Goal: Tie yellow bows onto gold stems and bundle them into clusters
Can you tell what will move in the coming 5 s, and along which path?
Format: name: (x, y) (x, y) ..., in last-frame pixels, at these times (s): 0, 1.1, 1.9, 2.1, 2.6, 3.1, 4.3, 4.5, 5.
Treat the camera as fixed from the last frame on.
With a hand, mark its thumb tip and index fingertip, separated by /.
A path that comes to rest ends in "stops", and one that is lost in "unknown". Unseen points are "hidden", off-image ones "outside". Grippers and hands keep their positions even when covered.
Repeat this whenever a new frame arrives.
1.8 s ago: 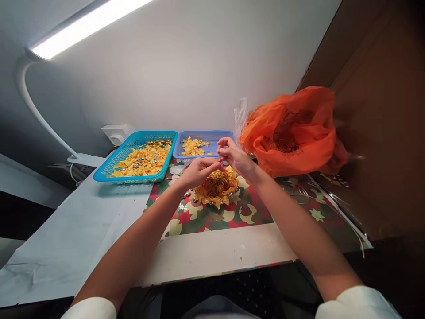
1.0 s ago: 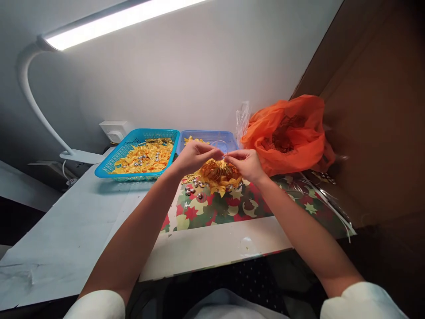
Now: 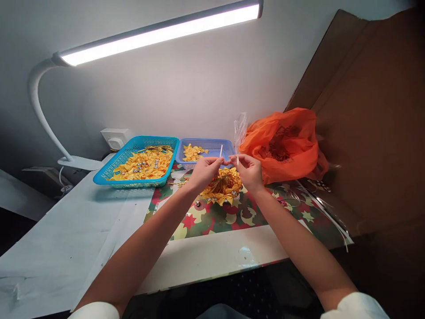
cluster of yellow bows with gold loops: (221, 185) (226, 195) (223, 193) (219, 193) (221, 194) stops
left hand: (228, 156)/(228, 168) (237, 172)/(238, 179) (233, 169)/(231, 172) (230, 173)/(229, 173) (224, 173)/(230, 178) (227, 173)/(231, 175) (219, 174)/(219, 172) (221, 173)/(219, 174) (217, 178)/(218, 183)
right hand: (230, 157)/(228, 160) (233, 162)/(233, 163) (231, 167)/(230, 166) (226, 184)/(227, 183) (221, 171)/(222, 179) (223, 175)/(222, 171) (239, 170)/(235, 173) (235, 173)/(232, 176) (232, 168)/(231, 174)

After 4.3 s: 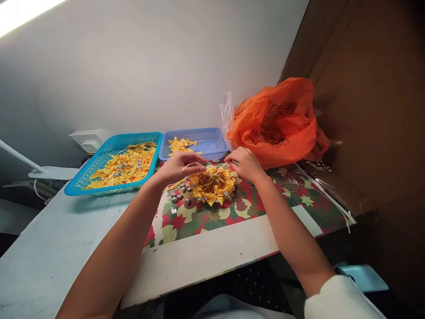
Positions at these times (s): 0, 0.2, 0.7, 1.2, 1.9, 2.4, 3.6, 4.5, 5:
left hand: (205, 169)/(206, 166) (207, 167)/(205, 168) (203, 173)/(206, 178) (201, 177)/(203, 183) (201, 178)/(200, 184) (209, 169)/(202, 179) (207, 168)/(209, 167) (208, 167)/(208, 174) (212, 167)/(208, 172)
right hand: (229, 161)/(225, 164) (225, 164)/(222, 167) (221, 159)/(221, 166) (225, 167)/(222, 171) (218, 171)/(218, 175) (216, 165)/(219, 170) (215, 156)/(223, 158) (220, 170)/(216, 170) (216, 167)/(222, 172)

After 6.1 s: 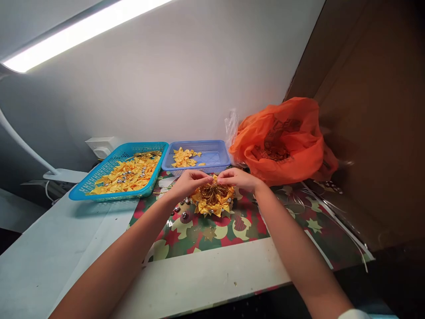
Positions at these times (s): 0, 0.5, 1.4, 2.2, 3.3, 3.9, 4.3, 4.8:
cluster of yellow bows with gold loops: (214, 198) (209, 199) (209, 209) (212, 211) stops
left hand: (214, 180)/(212, 185) (213, 184)/(210, 186) (214, 190)/(210, 192) (215, 194)/(214, 194) (218, 198)/(214, 199) (219, 195)/(213, 196) (217, 196)/(212, 197) (219, 196)/(213, 200)
right hand: (215, 183)/(218, 186) (212, 182)/(211, 183) (214, 191)/(213, 189) (218, 196)/(218, 193) (215, 195)/(228, 196) (215, 195)/(225, 196) (217, 192)/(215, 194) (220, 191)/(220, 195)

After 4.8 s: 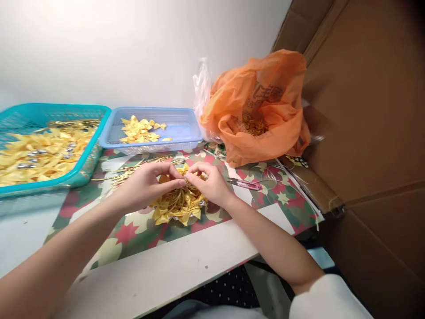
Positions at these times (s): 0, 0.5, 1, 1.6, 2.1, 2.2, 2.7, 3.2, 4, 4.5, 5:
left hand: (185, 181)/(178, 185) (186, 179)/(177, 183) (184, 182)/(175, 182) (181, 183)/(175, 182) (181, 180)/(174, 183) (182, 180)/(174, 183) (181, 184)/(175, 182) (179, 180)/(174, 182) (178, 182)/(173, 189) (177, 182)/(172, 187) (173, 181)/(171, 188)
right hand: (185, 174)/(187, 179) (187, 178)/(187, 186) (184, 178)/(185, 189) (183, 181)/(182, 187) (181, 179)/(182, 184) (183, 177)/(184, 183) (183, 180)/(184, 190) (182, 182)/(177, 187) (181, 180)/(175, 181) (181, 180)/(178, 187) (180, 181)/(175, 186)

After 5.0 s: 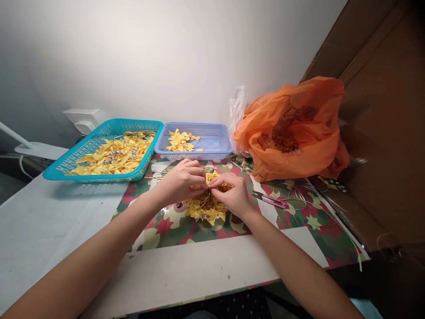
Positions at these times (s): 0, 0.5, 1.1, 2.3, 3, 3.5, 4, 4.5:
left hand: (208, 186)/(204, 192) (207, 187)/(204, 192) (204, 186)/(200, 191) (206, 187)/(198, 194) (203, 188)/(194, 196) (204, 180)/(206, 180) (206, 184)/(203, 188) (213, 173)/(201, 181)
right hand: (213, 187)/(209, 191) (209, 186)/(209, 186) (216, 182)/(222, 182) (214, 185)/(216, 185) (217, 184)/(227, 180) (219, 184)/(223, 183) (214, 195)/(212, 199) (203, 200)/(217, 200)

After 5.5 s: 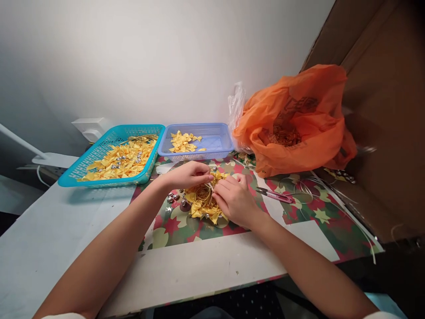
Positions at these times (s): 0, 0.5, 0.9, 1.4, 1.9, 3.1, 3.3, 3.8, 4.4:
left hand: (215, 178)/(199, 180) (216, 177)/(206, 181) (214, 184)/(204, 186) (213, 182)/(205, 185) (211, 182)/(200, 184) (209, 173)/(204, 182) (201, 181)/(203, 183) (208, 178)/(208, 182) (213, 181)/(202, 182)
right hand: (215, 192)/(218, 198) (215, 192)/(222, 199) (218, 192)/(219, 193) (220, 189)/(219, 194) (215, 189)/(215, 190) (215, 186)/(212, 189) (216, 188)/(214, 189) (219, 190)/(216, 193) (217, 190)/(221, 193)

